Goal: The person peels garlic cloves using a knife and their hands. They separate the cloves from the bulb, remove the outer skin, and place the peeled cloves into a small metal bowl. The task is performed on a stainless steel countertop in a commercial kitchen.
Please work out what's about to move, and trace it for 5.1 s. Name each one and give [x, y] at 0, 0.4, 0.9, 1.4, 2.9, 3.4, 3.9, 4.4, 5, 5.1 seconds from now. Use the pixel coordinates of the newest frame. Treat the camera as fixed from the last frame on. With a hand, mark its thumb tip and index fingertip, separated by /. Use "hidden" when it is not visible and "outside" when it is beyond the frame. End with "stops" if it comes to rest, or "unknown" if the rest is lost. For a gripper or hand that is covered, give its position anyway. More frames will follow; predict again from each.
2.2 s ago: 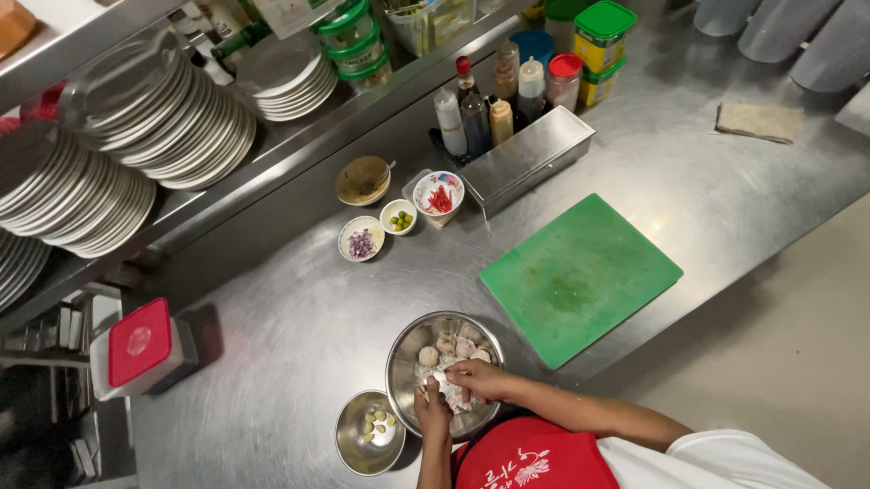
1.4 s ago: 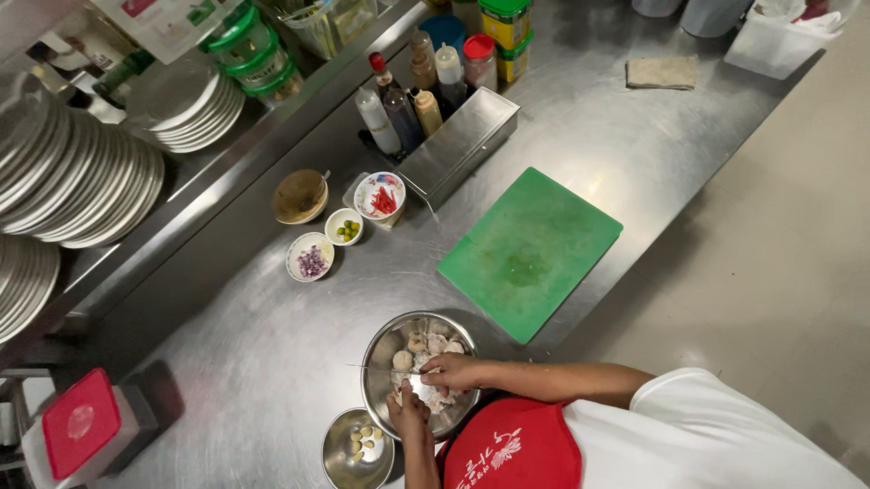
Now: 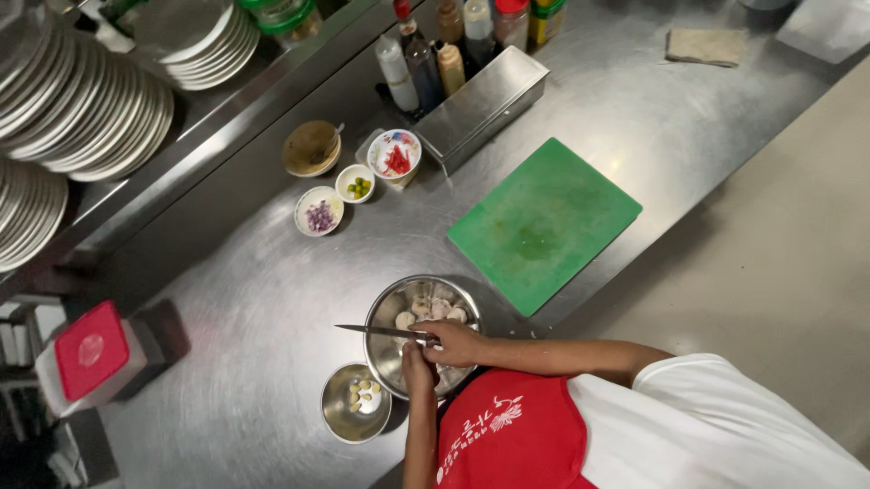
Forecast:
kitchen knife: [393, 333] [386, 336] [394, 331] [415, 297] [418, 289] [422, 327] [393, 343] [393, 346] stops
left hand: [409, 340]/[420, 335] [411, 343]/[418, 338] [417, 339]/[422, 331] [420, 335]/[427, 337] [423, 335]/[423, 328] [414, 341]/[413, 335] [421, 344]/[415, 336] stops
right hand: [427, 352]/[409, 326] [423, 351]/[406, 332] [424, 343]/[415, 325] [429, 331]/[420, 318] [427, 327]/[423, 317] [438, 332]/[423, 322] [428, 349]/[412, 324] stops

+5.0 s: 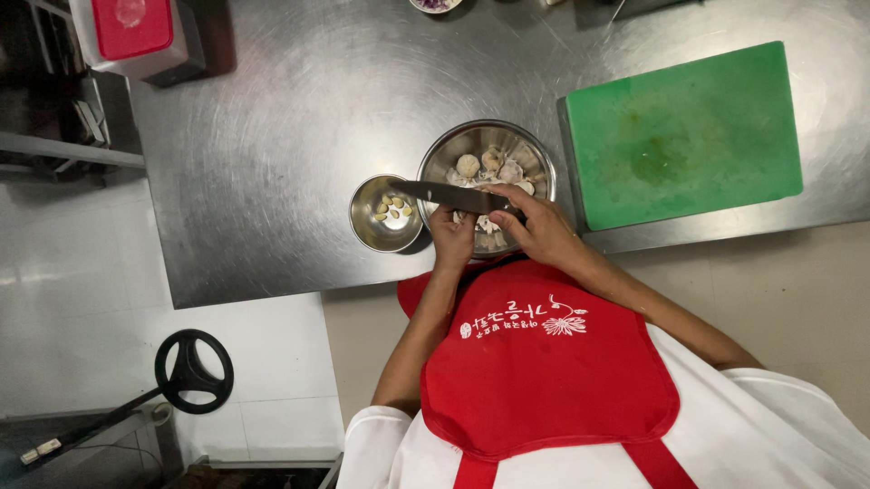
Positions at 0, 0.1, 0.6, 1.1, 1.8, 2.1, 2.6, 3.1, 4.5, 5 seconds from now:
kitchen knife: [455, 196] [456, 193] [463, 206] [471, 181] [468, 170] [479, 158] [485, 164] [468, 169] [458, 185] [458, 186]
garlic clove: hidden hidden hidden [482, 207] [482, 194] [483, 188] [484, 187] [471, 188] hidden hidden
right hand: [493, 217]/[489, 185] [493, 216]/[492, 184] [503, 224]/[496, 195] [503, 216]/[493, 184] [503, 203]/[486, 185] [512, 192]/[492, 192] [510, 190]/[495, 178] [502, 198]/[490, 185] [495, 215]/[488, 185] [490, 213]/[483, 185]

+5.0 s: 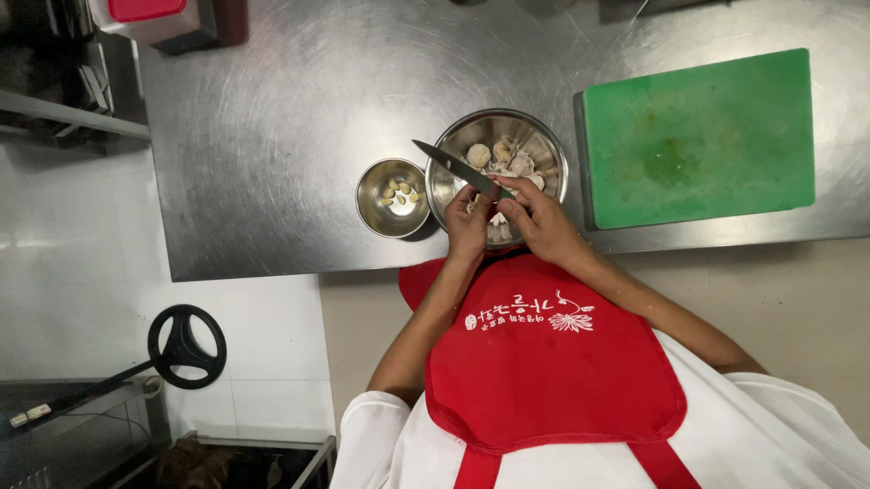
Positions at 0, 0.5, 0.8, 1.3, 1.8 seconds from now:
kitchen knife: [469, 174] [469, 179] [477, 161] [492, 150] [488, 152]
left hand: [488, 189]/[492, 178] [494, 189]/[497, 184] [500, 189]/[499, 180] [509, 189]/[500, 173] [503, 193]/[496, 175]
right hand: [501, 203]/[494, 175] [501, 205]/[502, 175] [511, 194]/[508, 179] [521, 184]/[512, 194] [520, 186]/[512, 189]

